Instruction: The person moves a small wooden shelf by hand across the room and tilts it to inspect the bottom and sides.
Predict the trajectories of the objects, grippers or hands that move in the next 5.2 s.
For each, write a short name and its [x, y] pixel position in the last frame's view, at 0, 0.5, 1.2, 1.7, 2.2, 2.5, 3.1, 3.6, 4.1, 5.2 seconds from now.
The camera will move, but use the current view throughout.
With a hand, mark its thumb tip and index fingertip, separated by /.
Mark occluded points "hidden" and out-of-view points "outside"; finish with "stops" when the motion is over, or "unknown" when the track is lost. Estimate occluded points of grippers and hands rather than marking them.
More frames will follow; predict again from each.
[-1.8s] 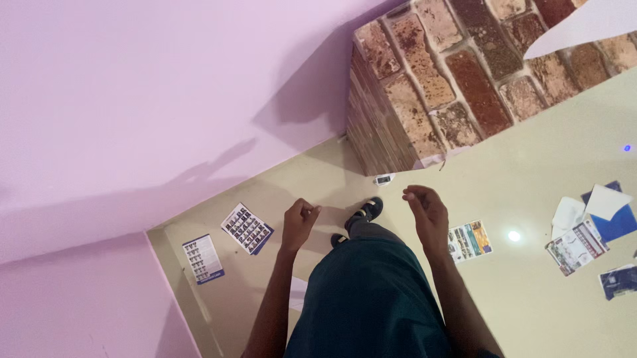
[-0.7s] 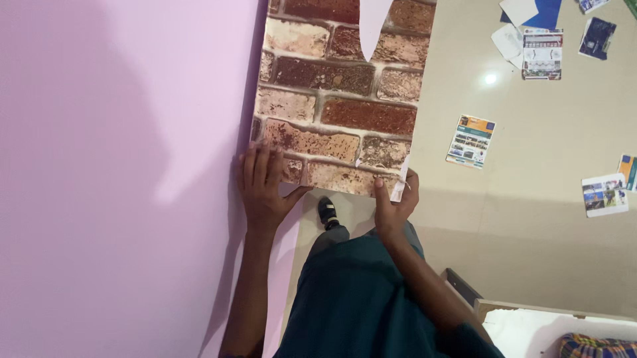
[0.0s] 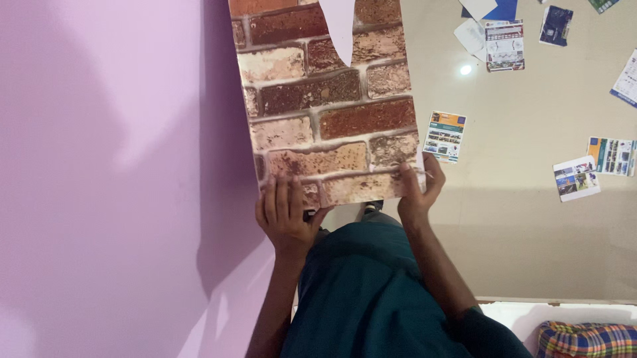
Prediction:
white shelf with brick-patterned top: [326, 80] [326, 76] [316, 63] [310, 59] [317, 57] stops
left hand: [331, 205]/[293, 178] [329, 202]/[297, 176] [318, 197]/[297, 170] [300, 197]/[296, 171] [393, 166]/[376, 146] [412, 145]/[390, 128] [436, 62]/[406, 52] outside outside outside
right hand: [404, 165]/[404, 159] [407, 168]/[407, 160] [406, 160]/[402, 149] [425, 195]/[443, 186] [519, 210]/[520, 208] [555, 169]/[553, 168] [527, 38]/[526, 40] outside outside outside

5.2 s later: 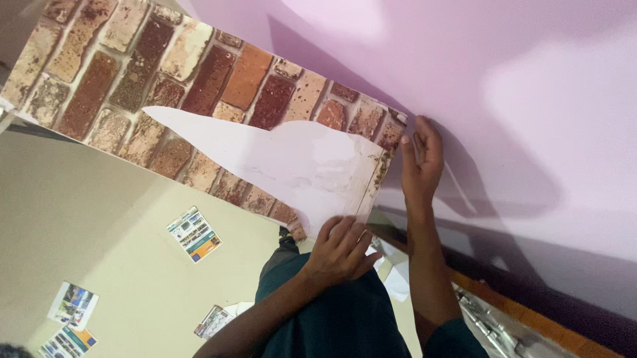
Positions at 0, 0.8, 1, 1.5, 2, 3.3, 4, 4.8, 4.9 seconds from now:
white shelf with brick-patterned top: [219, 119] [271, 103] [270, 99] [262, 143] [275, 135] [276, 127] stops
left hand: [379, 255]/[367, 234] [415, 125]/[404, 132] [411, 127]/[404, 135] [352, 223]/[338, 218] [348, 216]/[338, 206] [366, 290]/[351, 284] [250, 351]/[245, 343] [160, 251]/[161, 239] [156, 240]/[158, 229]
right hand: [406, 142]/[418, 123] [402, 28]/[399, 21] [402, 31]/[399, 25] [396, 124]/[394, 108] [397, 127]/[398, 106] [362, 219]/[366, 221] [338, 200]/[341, 202] [338, 210]/[343, 214] [342, 210]/[347, 218]

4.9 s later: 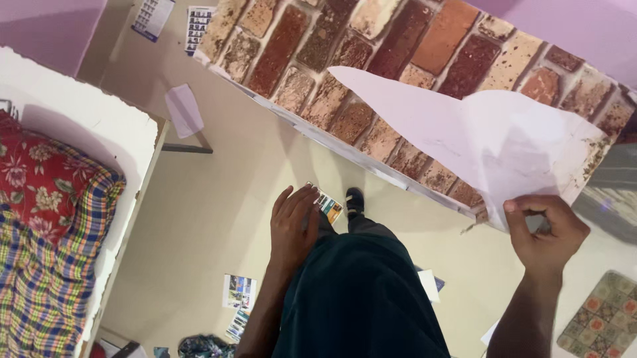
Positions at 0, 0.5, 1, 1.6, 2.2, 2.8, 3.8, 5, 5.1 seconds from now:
white shelf with brick-patterned top: [418, 99] [418, 99] [418, 99] [396, 108] [390, 116] [390, 123] [402, 107] [397, 101] [397, 101]
left hand: [314, 208]/[316, 197] [283, 159]/[288, 152] [261, 118]/[266, 130] [255, 87]/[266, 78] [251, 93]/[259, 84] [248, 99]/[259, 90] [249, 87]/[257, 80] [316, 198]/[310, 168] [335, 172]/[334, 137]
right hand: [512, 200]/[518, 210] [455, 237]/[431, 247] [429, 211]/[409, 204] [450, 186]/[447, 171] [433, 193]/[436, 180] [435, 199]/[436, 185] [437, 191]/[440, 177] [380, 188]/[400, 166] [370, 185]/[391, 153]

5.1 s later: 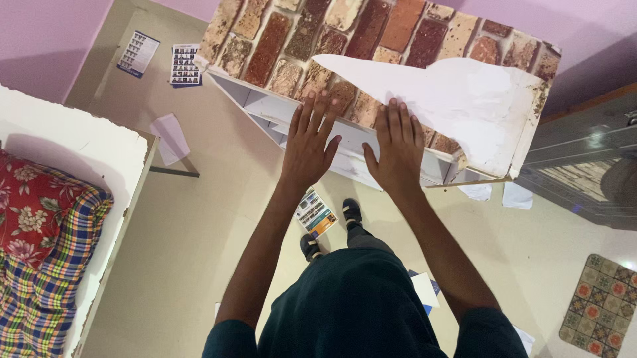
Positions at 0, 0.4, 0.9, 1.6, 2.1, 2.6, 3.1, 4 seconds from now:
left hand: [336, 138]/[332, 103] [327, 135]/[335, 96] [318, 214]/[306, 195] outside outside outside outside outside
right hand: [368, 147]/[383, 111] [366, 142]/[381, 108] [373, 155]/[387, 110] [279, 337]/[276, 334] outside outside outside outside

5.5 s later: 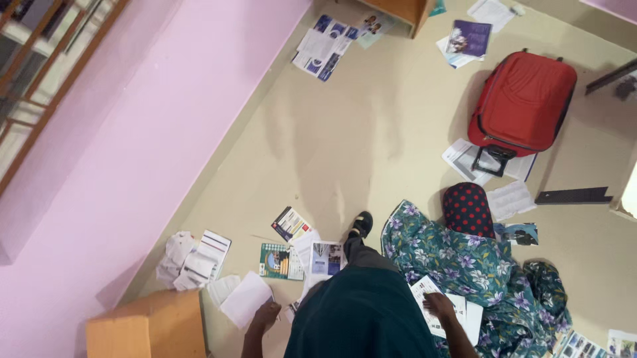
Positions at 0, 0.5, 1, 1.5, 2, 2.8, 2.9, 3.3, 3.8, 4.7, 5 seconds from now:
tall wooden bookshelf: [400, 12] [400, 12] [400, 12] [400, 12] [400, 12] outside outside outside outside outside outside
left hand: [288, 293]/[286, 293] [303, 191]/[302, 197] [302, 103]/[295, 109] outside outside outside outside outside outside outside outside
right hand: [413, 279]/[412, 287] [407, 166]/[409, 169] [429, 86]/[423, 100] [457, 23]/[453, 41] outside/[527, 1] outside outside outside outside outside outside

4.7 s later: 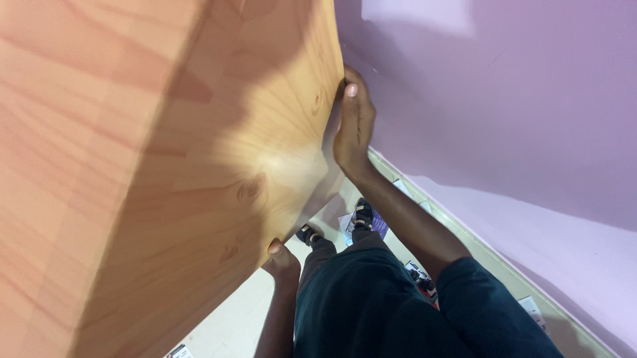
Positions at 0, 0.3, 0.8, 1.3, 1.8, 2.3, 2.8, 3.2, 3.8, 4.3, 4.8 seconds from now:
tall wooden bookshelf: [164, 149] [173, 151] [348, 76] [348, 76] [348, 76] [348, 76] [384, 67] [401, 65] [434, 50] [444, 72] [429, 73]
left hand: [274, 244]/[280, 237] [280, 228]/[282, 218] [291, 280]/[289, 259] [227, 304]/[230, 285] [141, 214]/[144, 201] [97, 109]/[92, 90] [84, 10]/outside outside outside outside outside
right hand: [353, 86]/[332, 65] [350, 115]/[340, 94] [344, 216]/[361, 182] [305, 224]/[343, 218] [199, 167]/[216, 137] [183, 124]/[200, 100] [101, 60]/[109, 23] [109, 58]/[110, 23] [147, 61]/[156, 38] [169, 74]/[179, 76] [196, 66]/[206, 61]

